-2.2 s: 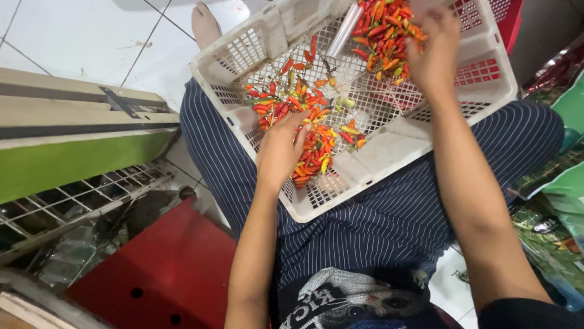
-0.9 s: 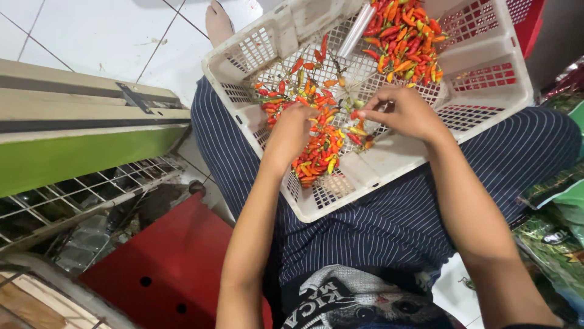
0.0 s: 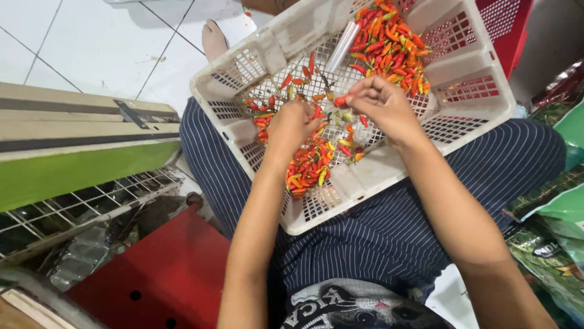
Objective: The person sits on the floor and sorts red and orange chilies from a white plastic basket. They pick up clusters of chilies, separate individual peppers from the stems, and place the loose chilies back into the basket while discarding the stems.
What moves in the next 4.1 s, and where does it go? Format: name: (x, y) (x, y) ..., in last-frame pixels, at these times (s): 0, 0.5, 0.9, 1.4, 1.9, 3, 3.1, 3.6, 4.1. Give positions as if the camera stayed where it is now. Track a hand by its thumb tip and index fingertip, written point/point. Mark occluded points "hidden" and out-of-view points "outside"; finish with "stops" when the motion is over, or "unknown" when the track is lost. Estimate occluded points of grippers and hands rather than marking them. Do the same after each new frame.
small bunch of red and yellow chilies: (341, 101) (345, 109) (354, 106) (346, 108) (347, 106) (355, 93) (356, 93) (359, 91) (364, 94)
left hand: (316, 124)/(306, 122) (317, 98)/(319, 90) (298, 114)/(299, 116) (337, 114)/(336, 96) (303, 112)/(300, 103) (301, 113)/(299, 111) (300, 112)/(300, 110) (303, 112)/(303, 111) (298, 88)/(291, 79)
right hand: (352, 99)/(353, 92) (353, 85)/(340, 97) (360, 83)/(345, 94) (350, 88)/(335, 97) (357, 82)/(337, 92) (367, 68)/(347, 78) (368, 68)/(348, 78) (370, 67)/(350, 76) (369, 72)/(350, 79)

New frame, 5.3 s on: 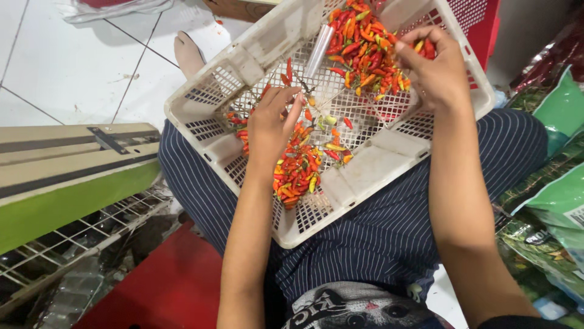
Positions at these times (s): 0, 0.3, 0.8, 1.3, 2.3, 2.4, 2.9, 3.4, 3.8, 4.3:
small bunch of red and yellow chilies: (424, 48) (407, 65) (400, 55) (391, 59) hidden hidden hidden hidden hidden hidden
left hand: (301, 99)/(297, 89) (301, 99)/(298, 92) (295, 100)/(292, 91) (251, 128)/(267, 119) (102, 275)/(100, 245) (80, 282)/(58, 268) (105, 255)/(47, 258) (111, 237)/(53, 240) (189, 136)/(188, 111) (195, 125)/(218, 109)
right hand: (399, 48)/(405, 45) (396, 69)/(402, 60) (392, 61)/(397, 43) (344, 94)/(346, 88) (215, 209)/(195, 197) (198, 218)/(173, 209) (146, 248)/(82, 241) (125, 228)/(79, 209) (228, 121)/(211, 97) (275, 117)/(272, 105)

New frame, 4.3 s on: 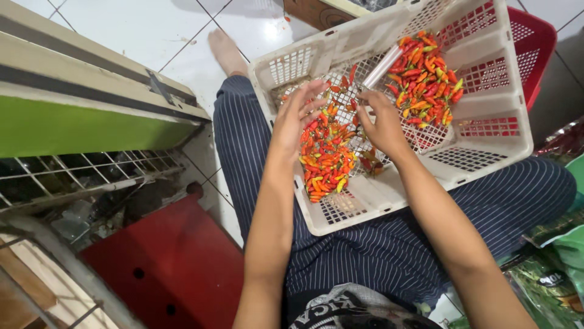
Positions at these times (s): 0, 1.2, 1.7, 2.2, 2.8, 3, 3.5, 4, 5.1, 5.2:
handful of red, orange and yellow chilies: hidden (300, 73) (305, 64) (284, 68) (283, 75) (283, 75) (292, 78) (308, 86) (306, 79) (307, 78)
left hand: (302, 88)/(320, 83) (268, 89)/(295, 77) (296, 50)/(318, 59) (276, 55)/(298, 61) (276, 58)/(293, 59) (277, 57)/(294, 58) (289, 61)/(305, 59) (310, 68)/(324, 67) (302, 61)/(316, 66) (303, 61)/(317, 66)
right hand: (359, 108)/(359, 97) (318, 91)/(315, 76) (308, 108)/(306, 96) (301, 120)/(304, 114) (303, 122)/(299, 109) (303, 119)/(301, 110) (331, 93)/(331, 66) (345, 85)/(340, 69) (331, 110)/(332, 103) (332, 109)/(335, 102)

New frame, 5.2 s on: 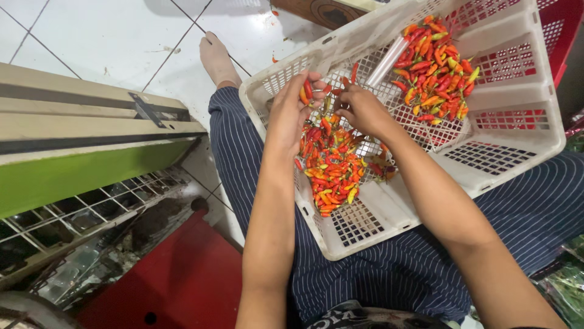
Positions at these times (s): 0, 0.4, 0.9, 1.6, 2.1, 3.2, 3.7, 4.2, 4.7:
handful of red, orange and yellow chilies: (307, 92) (321, 101) (322, 101) (323, 126) (322, 126) (314, 154) (318, 155) (306, 169) (301, 170)
left hand: (301, 75)/(317, 78) (316, 82)/(331, 90) (319, 84)/(333, 89) (312, 110)/(326, 114) (313, 107)/(325, 114) (303, 144)/(326, 136) (304, 143)/(324, 142) (301, 155)/(313, 169) (286, 152)/(316, 148)
right hand: (337, 115)/(340, 107) (351, 87)/(353, 81) (376, 68)/(378, 69) (378, 127)/(381, 120) (371, 123)/(376, 117) (361, 156)/(356, 148) (373, 144)/(374, 140) (347, 139)/(346, 136) (320, 184)/(316, 177)

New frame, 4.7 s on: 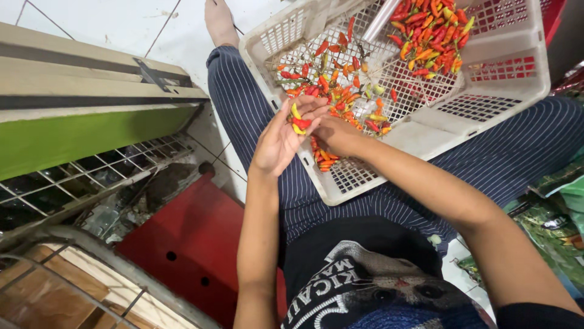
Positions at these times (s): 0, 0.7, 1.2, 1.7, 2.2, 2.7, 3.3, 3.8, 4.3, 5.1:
handful of red, orange and yellow chilies: (299, 121) (300, 121) (301, 110) (325, 107) (320, 98) (315, 105) (312, 99) (306, 107) (277, 103) (283, 101)
left hand: (284, 103)/(312, 99) (287, 104)/(312, 93) (289, 93)/(314, 83) (312, 89)/(335, 79) (303, 88)/(321, 74) (302, 94)/(321, 83) (293, 88)/(315, 73) (296, 83)/(320, 75) (256, 88)/(282, 79) (261, 85)/(289, 74)
right hand: (318, 141)/(314, 135) (318, 146)/(314, 136) (347, 117)/(341, 104) (334, 118)/(333, 99) (330, 112)/(331, 77) (340, 143)/(334, 126) (351, 120)/(347, 113) (314, 109)/(308, 99) (318, 120)/(314, 113) (317, 112)/(315, 97)

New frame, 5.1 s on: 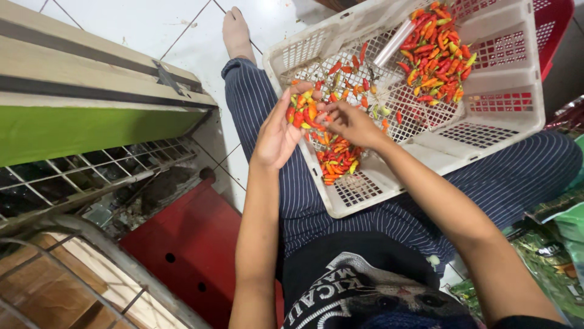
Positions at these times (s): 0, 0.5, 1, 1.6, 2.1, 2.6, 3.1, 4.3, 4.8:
right hand: (327, 126)/(326, 113) (308, 139)/(306, 125) (316, 128)/(313, 107) (317, 119)/(321, 108) (326, 104)/(323, 107) (314, 107)/(308, 101) (333, 122)/(331, 116) (358, 119)/(337, 107) (325, 136)/(327, 125)

